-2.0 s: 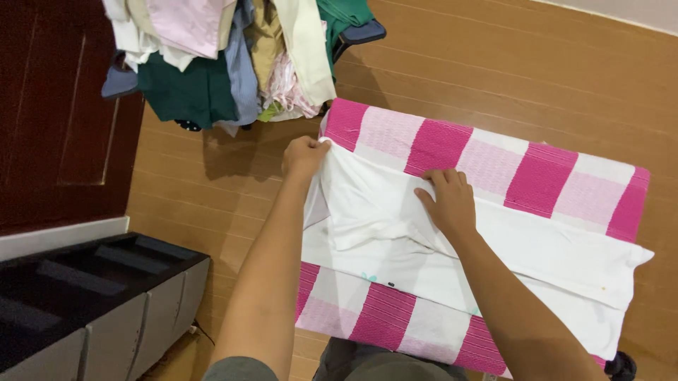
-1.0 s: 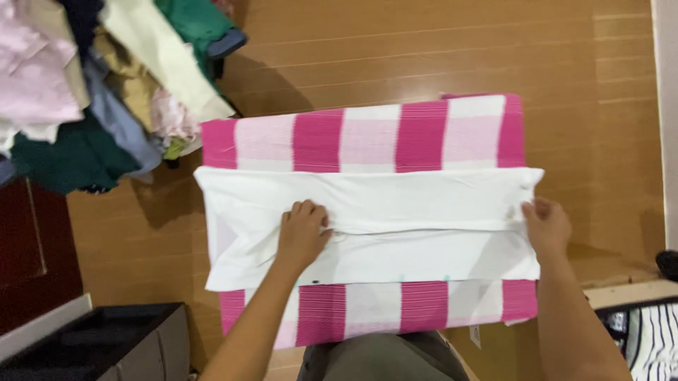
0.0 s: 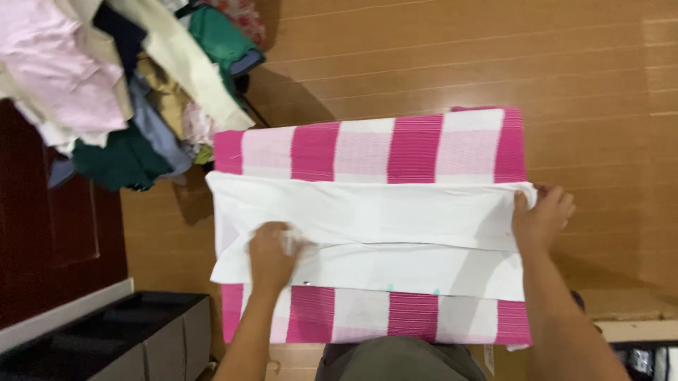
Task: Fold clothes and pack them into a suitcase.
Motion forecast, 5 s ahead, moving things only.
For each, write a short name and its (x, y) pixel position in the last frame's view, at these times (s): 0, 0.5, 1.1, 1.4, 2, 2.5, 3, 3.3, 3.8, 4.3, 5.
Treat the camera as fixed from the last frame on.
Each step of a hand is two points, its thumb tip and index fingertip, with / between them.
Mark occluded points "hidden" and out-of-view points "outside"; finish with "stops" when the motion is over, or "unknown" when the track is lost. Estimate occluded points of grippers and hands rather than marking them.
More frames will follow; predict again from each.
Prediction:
white T-shirt with printed lettering: (376, 237) (373, 229) (371, 232) (371, 232) (373, 227) (371, 222) (369, 219) (373, 221) (325, 223) (318, 231) (318, 225)
left hand: (303, 240)/(286, 229) (254, 247)/(248, 255) (252, 246)/(252, 243) (291, 243)/(284, 214) (329, 244)/(324, 212) (370, 240)/(371, 211) (369, 238)/(370, 208) (369, 240)/(370, 209) (339, 254)/(344, 227) (306, 263)/(311, 247) (340, 256)/(332, 223)
right hand: (512, 194)/(533, 190) (298, 250)/(294, 232) (308, 251)/(298, 237) (306, 262)/(301, 246) (523, 235)/(548, 240) (512, 229)/(531, 231) (506, 227)/(514, 229) (511, 230)/(517, 224) (374, 232)/(390, 213) (320, 255)/(339, 219) (407, 226)/(411, 221)

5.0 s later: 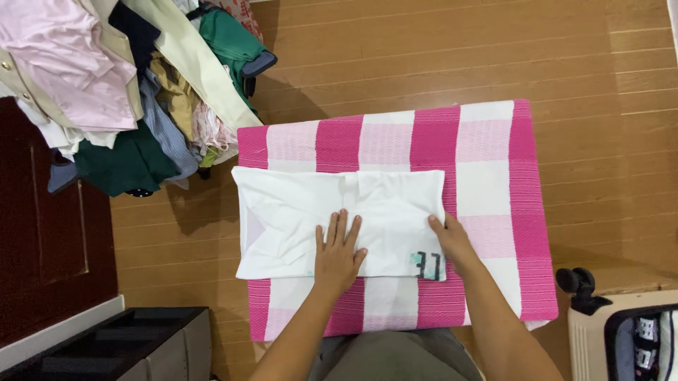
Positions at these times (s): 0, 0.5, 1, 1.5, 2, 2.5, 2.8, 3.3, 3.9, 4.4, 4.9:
white T-shirt with printed lettering: (341, 220) (387, 219) (413, 215) (372, 220) (369, 219) (405, 236) (458, 267) (606, 357) outside outside outside
left hand: (366, 250)/(357, 216) (396, 247)/(388, 213) (415, 235)/(408, 217) (344, 217)/(337, 208) (329, 229)/(316, 216) (376, 239)/(351, 192) (418, 271)/(433, 198) (610, 364)/(613, 328) outside outside outside
right hand: (430, 216)/(431, 213) (476, 223)/(480, 217) (474, 227)/(506, 188) (414, 220)/(426, 204) (396, 223)/(401, 215) (424, 248)/(428, 220) (490, 319)/(483, 278) outside/(623, 360) outside outside outside

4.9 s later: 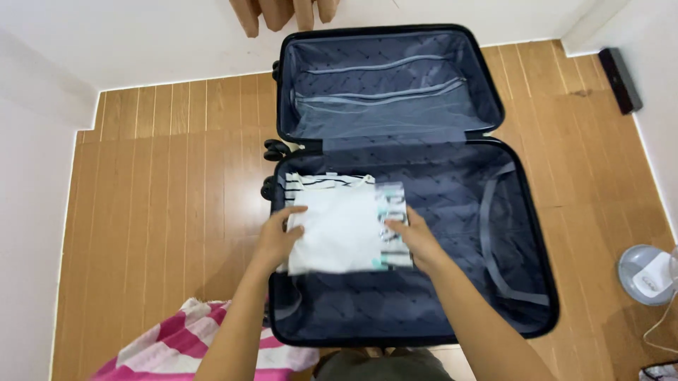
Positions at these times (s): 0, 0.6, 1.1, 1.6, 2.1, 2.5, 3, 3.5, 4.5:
white T-shirt with printed lettering: (347, 228) (322, 209) (326, 212) (355, 214) stops
left hand: (304, 233)/(306, 211) (307, 232)/(302, 203) (317, 247)/(295, 226) (296, 290)/(283, 270) outside outside outside outside outside
right hand: (386, 223)/(384, 212) (357, 234)/(372, 211) (345, 262)/(341, 243) (401, 262)/(392, 249) (377, 318)/(363, 313) outside outside outside outside

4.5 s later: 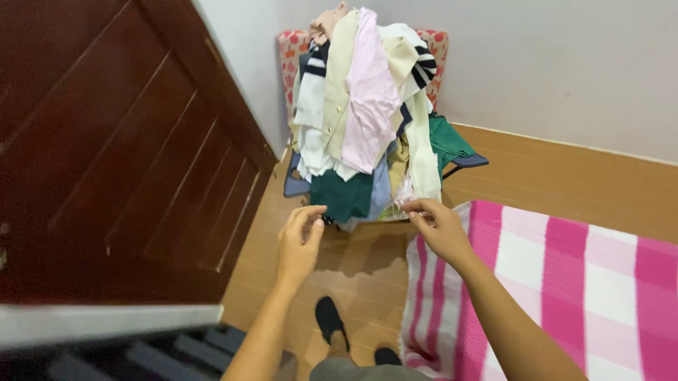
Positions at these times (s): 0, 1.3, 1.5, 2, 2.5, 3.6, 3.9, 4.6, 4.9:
pale pink T-shirt: (371, 95) (371, 95) (392, 120) (408, 102) (488, 169) outside outside outside outside
left hand: (318, 222)/(322, 210) (385, 109)/(385, 97) (385, 113)/(380, 105) (422, 132)/(427, 133) (462, 159)/(488, 160) outside outside outside outside
right hand: (412, 215)/(405, 207) (419, 118)/(415, 109) (417, 120)/(414, 116) (433, 114)/(433, 112) (473, 168)/(480, 157) outside outside outside outside

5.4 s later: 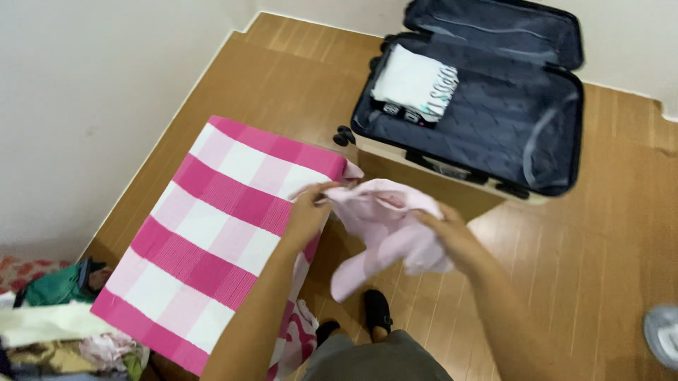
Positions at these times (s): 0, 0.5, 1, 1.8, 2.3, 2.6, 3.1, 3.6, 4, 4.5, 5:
pale pink T-shirt: (383, 224) (276, 190) (182, 206) (219, 247) (231, 256) (229, 263) (236, 257) (166, 240) (50, 220) (223, 252) (243, 261)
left hand: (335, 204)/(338, 184) (250, 189)/(268, 178) (112, 212)/(136, 197) (206, 352)/(231, 346) (236, 372)/(241, 377) (238, 371)/(248, 378) (236, 368)/(247, 377) (115, 340)/(124, 333) (25, 356)/(8, 344) outside/(232, 378) outside
right hand: (414, 213)/(410, 207) (283, 238)/(299, 204) (262, 235)/(264, 227) (292, 219)/(303, 212) (303, 210)/(311, 207) (310, 221)/(320, 217) (325, 215)/(328, 213) (223, 149)/(227, 151) (168, 117)/(173, 117) (316, 208)/(324, 206) (334, 210)/(340, 202)

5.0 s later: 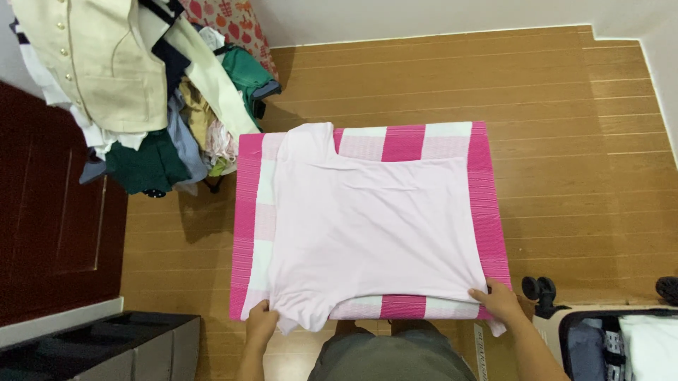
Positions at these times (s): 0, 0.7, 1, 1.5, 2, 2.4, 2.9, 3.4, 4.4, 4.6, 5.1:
pale pink T-shirt: (371, 228) (363, 231) (361, 228) (363, 223) (357, 221) (357, 221) (357, 221) (359, 227) (362, 226) (361, 224) (361, 208)
left hand: (273, 313)/(275, 304) (275, 180)/(268, 188) (274, 169)/(266, 172) (272, 150)/(267, 153) (306, 205)/(300, 180) (317, 209)/(306, 186) (297, 267)/(283, 245) (278, 307)/(257, 317) (266, 310)/(276, 313) (260, 289)/(264, 287) (266, 203)/(265, 205)
right hand: (470, 290)/(478, 284) (452, 188)/(465, 194) (446, 167)/(454, 170) (449, 168)/(458, 167) (402, 217)/(404, 197) (382, 225)/(385, 203) (419, 268)/(423, 240) (455, 288)/(482, 282) (466, 276)/(465, 277) (466, 273)/(472, 268) (464, 236)/(458, 238)

